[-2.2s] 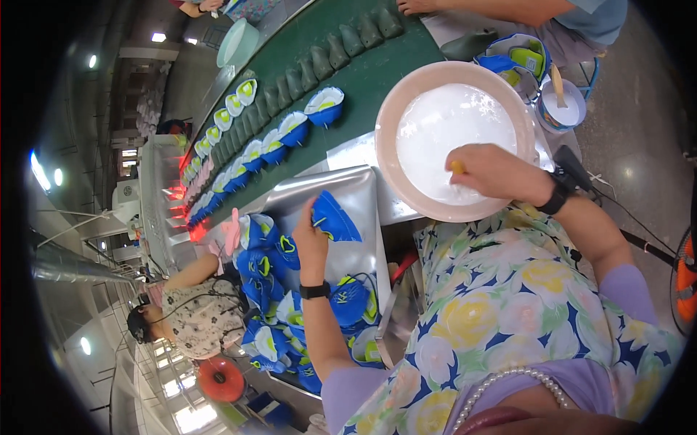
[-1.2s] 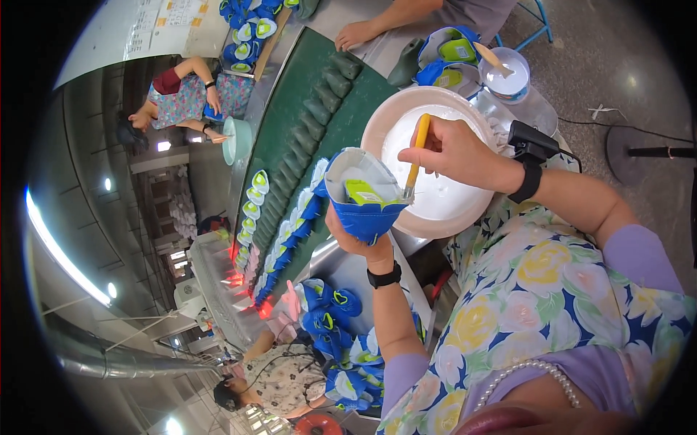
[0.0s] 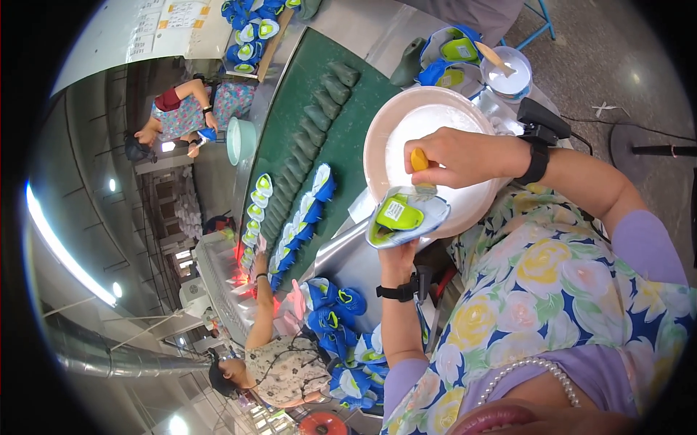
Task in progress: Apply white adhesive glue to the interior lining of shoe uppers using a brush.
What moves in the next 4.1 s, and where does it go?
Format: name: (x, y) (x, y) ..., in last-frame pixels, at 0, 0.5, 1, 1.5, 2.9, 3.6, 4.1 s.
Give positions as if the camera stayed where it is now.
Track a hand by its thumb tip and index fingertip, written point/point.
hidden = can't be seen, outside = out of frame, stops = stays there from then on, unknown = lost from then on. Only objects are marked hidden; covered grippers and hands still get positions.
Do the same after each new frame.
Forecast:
yellow-handled glue brush: (420, 166) (422, 156) (427, 135) (450, 145) (436, 178) (418, 146) (411, 144)
blue shoe upper: (406, 217) (400, 211) (342, 191) (342, 164) (318, 178) stops
blue shoe upper: hidden hidden hidden hidden (388, 270) (395, 224) (378, 199)
left hand: (382, 215)/(394, 201) (368, 209)/(373, 191) (344, 201)/(346, 198) (343, 183)/(341, 183) (379, 287)/(372, 273) (380, 238)/(372, 225) (373, 214)/(359, 200)
right hand: (419, 180)/(414, 167) (423, 176)/(419, 164) (419, 129)/(428, 123) (447, 135)/(449, 132) (438, 186)/(434, 176) (418, 148)/(415, 142) (402, 149)/(416, 134)

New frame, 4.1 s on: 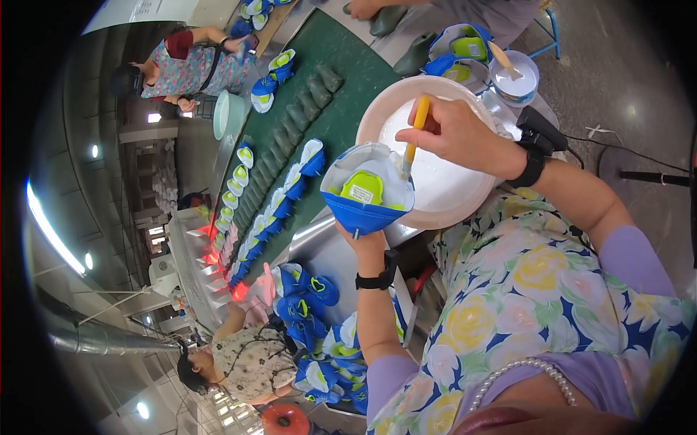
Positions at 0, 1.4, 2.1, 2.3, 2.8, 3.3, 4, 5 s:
yellow-handled glue brush: (415, 136) (419, 155) (406, 136) (415, 125) (450, 137) (440, 147) (468, 145) (474, 141)
blue shoe upper: (368, 190) (404, 215) (394, 203) (342, 185) (324, 151) (317, 155) (304, 163) (304, 163)
blue shoe upper: hidden hidden hidden hidden hidden (350, 330) (383, 329) (326, 283)
blue shoe upper: hidden hidden hidden hidden hidden (341, 325) (341, 325) (364, 297)
left hand: (361, 205)/(347, 189) (371, 207)/(384, 194) (366, 195)/(365, 176) (329, 202)/(324, 190) (331, 165)/(320, 162) (290, 340)/(288, 322) (380, 317)/(374, 332) (347, 304)/(337, 301)
right hand: (405, 139)/(421, 126) (415, 168)/(418, 155) (401, 154)/(404, 139) (408, 136)/(416, 124) (448, 129)/(451, 122) (434, 126)/(435, 128) (465, 123)/(463, 123) (472, 118)/(471, 118)

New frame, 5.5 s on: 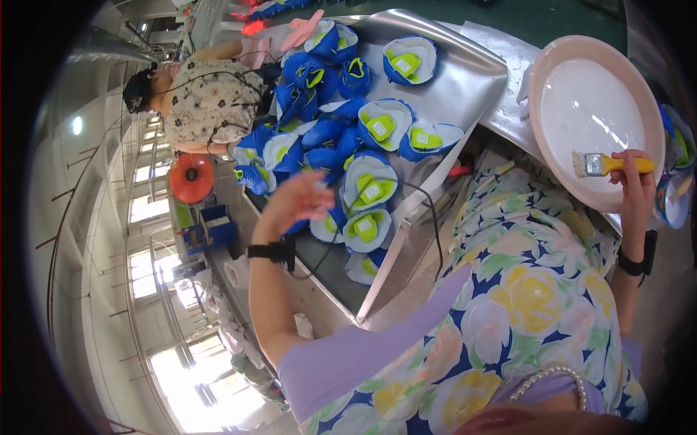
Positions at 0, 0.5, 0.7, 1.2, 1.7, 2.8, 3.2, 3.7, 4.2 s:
yellow-handled glue brush: (611, 164) (620, 175) (617, 176) (618, 160) (615, 148) (667, 132) (647, 137) (643, 178) (647, 153)
blue shoe upper: (430, 140) (430, 140) (430, 140) (508, 70) (527, 93) (611, 87) (634, 96) (595, 166) (580, 142)
blue shoe upper: (367, 228) (359, 168) (381, 107) hidden hidden hidden hidden hidden hidden
left hand: (307, 185)/(317, 179) (357, 184)/(348, 171) (350, 113)/(330, 98) (457, 76)/(455, 67) (464, 104)/(487, 93) (516, 75)/(524, 49) (538, 61)/(533, 26) (545, 102)/(562, 131) (532, 80)/(546, 89)
right hand: (631, 157)/(625, 151) (638, 170)/(633, 166) (635, 170)/(631, 167) (621, 161)/(623, 158) (610, 154)/(618, 145) (670, 124)/(670, 137) (657, 130)/(646, 133) (636, 189)/(639, 170) (643, 152)/(644, 149)

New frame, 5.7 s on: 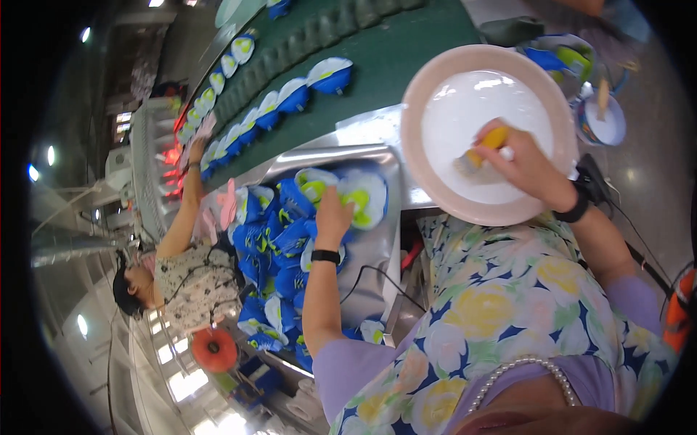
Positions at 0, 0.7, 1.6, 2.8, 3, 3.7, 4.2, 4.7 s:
yellow-handled glue brush: (482, 149) (517, 151) (538, 118) (560, 130) (544, 129) (541, 131) (507, 153) (544, 142)
blue shoe upper: (363, 199) (406, 194) (447, 143) (472, 186) (474, 165) (351, 54) stops
blue shoe upper: (313, 188) (313, 188) (313, 188) (313, 188) (313, 188) (313, 188) (317, 179) (368, 164)
left hand: (350, 204)/(334, 189) (383, 206)/(398, 193) (394, 160)/(375, 131) (420, 153)/(438, 140) (422, 137)/(435, 120) (341, 86)/(320, 84) (331, 195)/(316, 181) (385, 176)/(378, 157)
right hand: (482, 153)/(482, 144) (512, 157)/(516, 146) (536, 115)/(543, 112) (553, 145)/(552, 132) (537, 147)/(540, 129) (546, 125)/(545, 119) (508, 157)/(508, 148) (541, 148)/(546, 137)

